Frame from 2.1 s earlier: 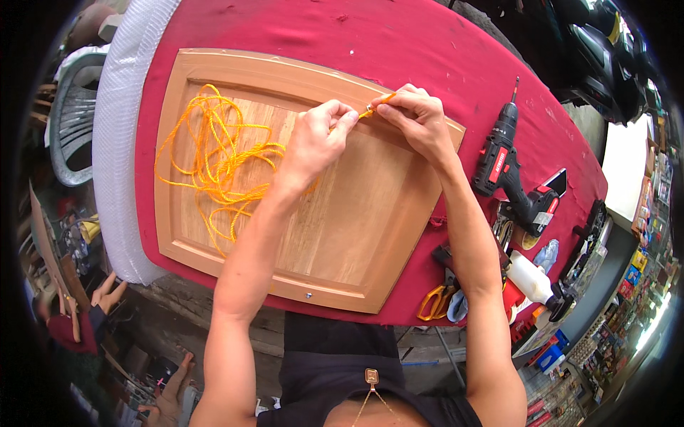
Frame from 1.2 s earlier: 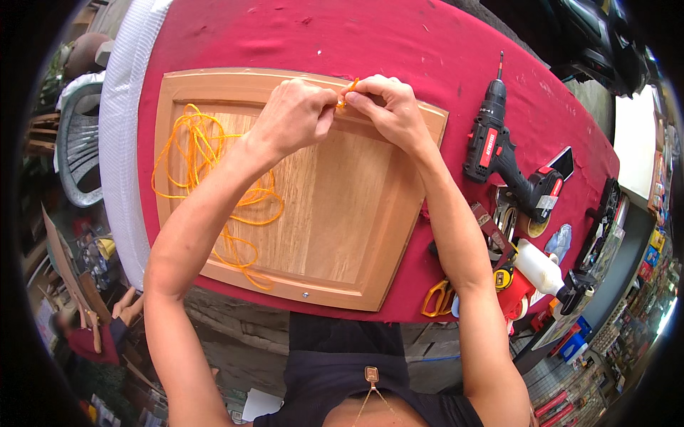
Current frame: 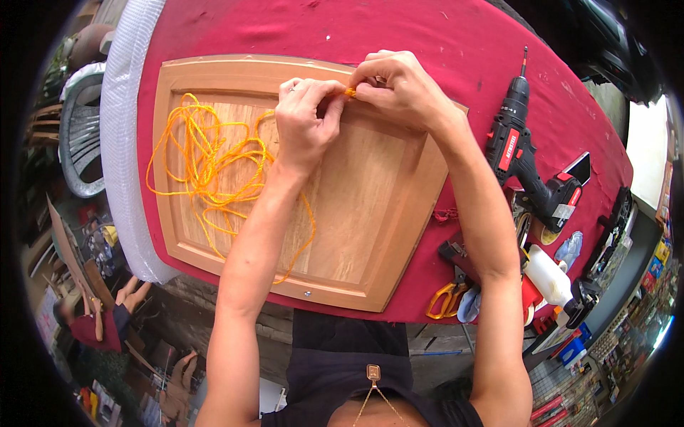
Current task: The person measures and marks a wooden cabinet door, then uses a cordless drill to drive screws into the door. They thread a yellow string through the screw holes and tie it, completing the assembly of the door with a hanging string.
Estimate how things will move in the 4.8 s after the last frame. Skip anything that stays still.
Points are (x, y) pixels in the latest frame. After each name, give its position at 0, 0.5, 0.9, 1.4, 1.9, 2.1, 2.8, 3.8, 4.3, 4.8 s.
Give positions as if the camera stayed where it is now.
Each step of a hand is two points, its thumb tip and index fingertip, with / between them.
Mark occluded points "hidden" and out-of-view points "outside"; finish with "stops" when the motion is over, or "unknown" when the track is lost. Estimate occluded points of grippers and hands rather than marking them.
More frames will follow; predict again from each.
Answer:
long yellow string: (214, 171) (212, 170) (211, 171) (211, 173) (209, 170) (208, 170) (199, 162) (210, 171) stops
left hand: (341, 94)/(342, 88) (335, 95)/(340, 87) (333, 91)/(335, 85) (344, 102)/(327, 83) (328, 116)/(320, 90) (319, 102)/(324, 93) (327, 87)/(327, 83) (337, 87)/(335, 79) (333, 85)/(330, 77) (325, 91)/(329, 81)
right hand: (362, 87)/(356, 82) (357, 85)/(353, 87) (356, 86)/(340, 54) (355, 105)/(342, 56) (353, 110)/(351, 96) (350, 109)/(348, 96) (346, 96)/(350, 89) (350, 75)/(348, 65) (348, 86)/(346, 79) (337, 95)/(340, 80)

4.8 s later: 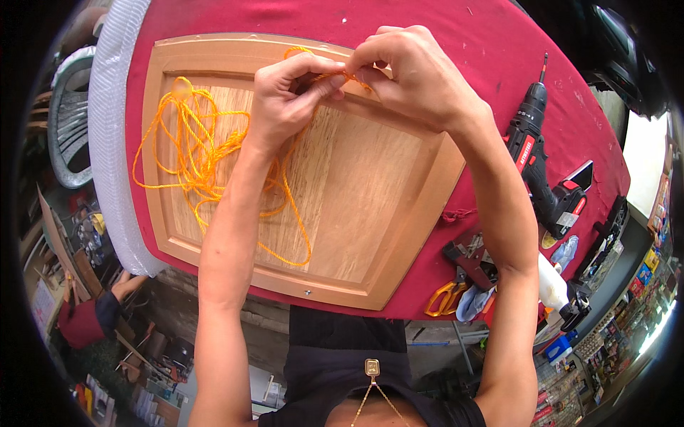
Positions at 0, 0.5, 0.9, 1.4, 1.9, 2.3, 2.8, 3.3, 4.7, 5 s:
long yellow string: (201, 162) (201, 163) (205, 160) (205, 151) (218, 159) (201, 142) (198, 138) (198, 136) (204, 164) (200, 160)
small strip of masking tape: hidden hidden hidden hidden hidden (509, 332) (502, 325) (497, 330) (337, 104) (336, 95)
left hand: (338, 78)/(344, 69) (338, 78)/(344, 70) (329, 97)/(329, 86) (321, 92)/(322, 85) (297, 82)/(297, 84) (283, 70)/(281, 75) (276, 58)/(279, 64) (278, 56)/(279, 62) (327, 91)/(325, 96) (328, 93)/(326, 96)
right hand: (354, 85)/(357, 68) (353, 85)/(351, 65) (350, 99)/(352, 86) (340, 102)/(342, 87) (345, 107)/(354, 91) (518, 334)/(518, 332) (500, 334)/(497, 332) (493, 345)/(493, 339) (335, 92)/(331, 103) (335, 92)/(338, 110)

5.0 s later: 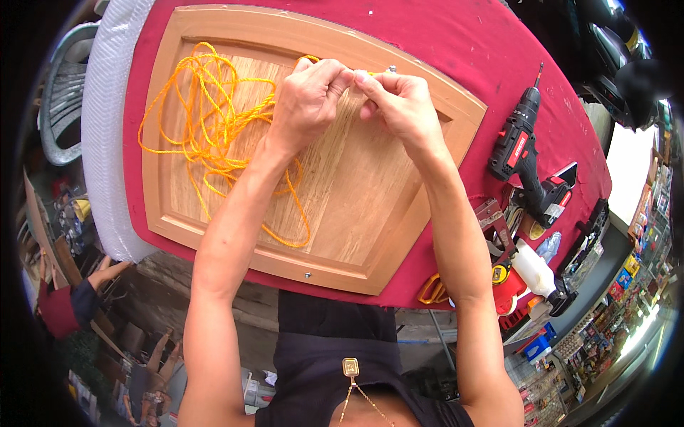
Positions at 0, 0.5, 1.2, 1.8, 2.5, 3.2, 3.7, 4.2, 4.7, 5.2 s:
long yellow string: (214, 128) (216, 129) (216, 128) (216, 130) (216, 127) (206, 137) (230, 106) (239, 137) (235, 145) (237, 128)
small strip of masking tape: (356, 79) (355, 75) (354, 64) (350, 77) hidden hidden hidden hidden hidden hidden
left hand: (351, 76)/(347, 79) (349, 73)/(341, 81) (348, 74)/(346, 74) (341, 71)/(340, 76) (346, 71)/(342, 77) (352, 77)/(348, 82) (352, 86)/(336, 81) (324, 184)/(322, 174) (319, 234)/(312, 221) (338, 178)/(330, 159)
right hand: (359, 75)/(355, 93) (369, 85)/(370, 78) (360, 74)/(374, 24) (365, 92)/(358, 65) (347, 76)/(314, 34) (371, 112)/(368, 79) unknown

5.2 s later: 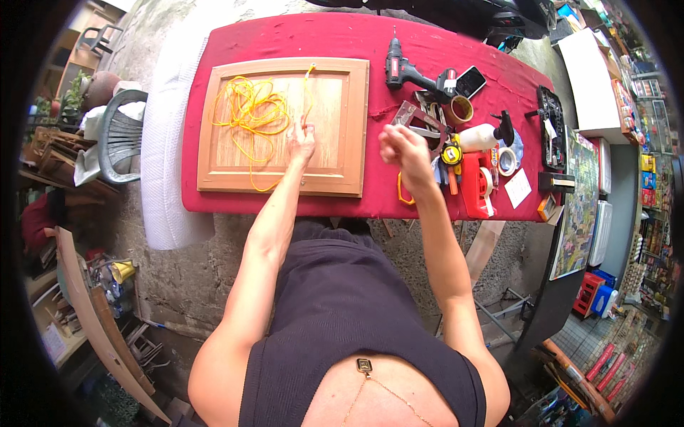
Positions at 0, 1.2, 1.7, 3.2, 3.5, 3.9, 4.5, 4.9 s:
yellow-handled scissors: (404, 187) (404, 187) (404, 187) (404, 187) (404, 187) (410, 175) (333, 176) (329, 172)
left hand: (311, 128)/(306, 122) (309, 190)/(310, 184) (308, 188)/(309, 184) (290, 138)/(292, 139) (297, 141)/(296, 143) (300, 138)/(299, 141) stops
right hand: (388, 129)/(381, 139) (351, 123)/(361, 116) (350, 123)/(358, 115) (297, 139)/(297, 141) (315, 141)/(314, 139) (407, 195)/(417, 187) (352, 181)/(333, 204) (345, 173)/(332, 199)

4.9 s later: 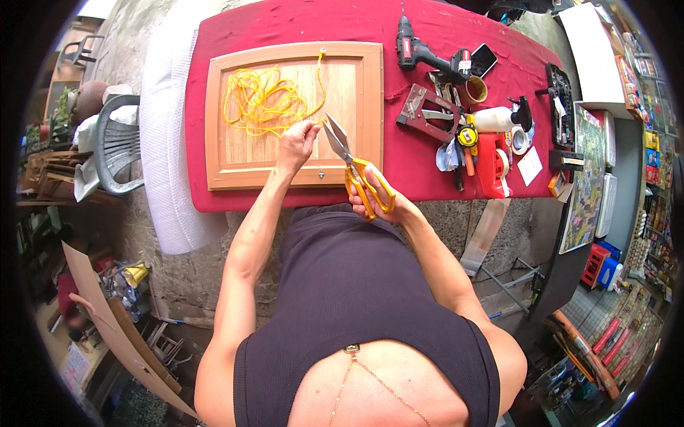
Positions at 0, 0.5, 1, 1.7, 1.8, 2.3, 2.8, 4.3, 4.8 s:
short length of yellow string: hidden hidden hidden (318, 114) (318, 114) (313, 113) (347, 119) (360, 108) (360, 105)
yellow-handled scissors: (354, 167) (341, 150) (335, 148) (391, 136) (414, 148) (423, 157) (424, 168) stops
left hand: (318, 127)/(316, 128) (318, 133)/(318, 135) (319, 136)/(320, 139) (302, 141)/(305, 138) (265, 139)/(266, 134) (308, 161)/(313, 149) (340, 168)/(344, 164) (324, 172)/(322, 167) (324, 173)/(319, 168)
right hand: (368, 165)/(355, 191) (362, 146)/(344, 177) (354, 146)/(334, 176) (386, 145)/(385, 159) (404, 161)/(417, 165) (419, 166)/(431, 161) (337, 176)/(331, 168) (326, 165)/(328, 162) (321, 167)/(323, 163)

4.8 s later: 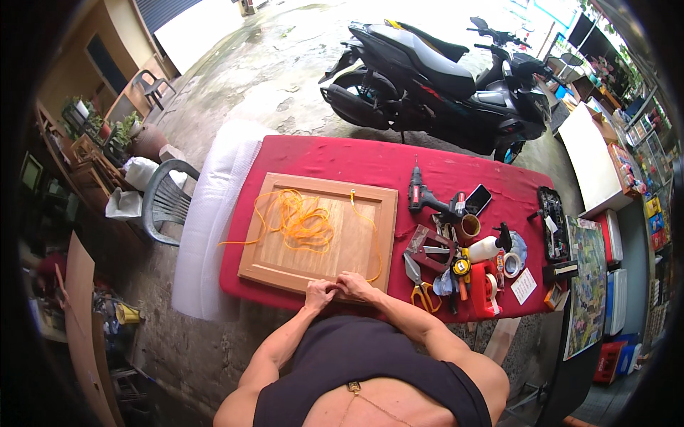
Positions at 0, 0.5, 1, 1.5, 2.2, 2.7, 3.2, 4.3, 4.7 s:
right hand: (336, 285)/(338, 284) (338, 288)/(333, 283) (335, 293)/(334, 289) (333, 292)/(336, 287) (363, 235)/(373, 228) (374, 240)/(391, 217) (375, 243)/(388, 219) (376, 243)/(387, 224) (376, 243)/(386, 225)

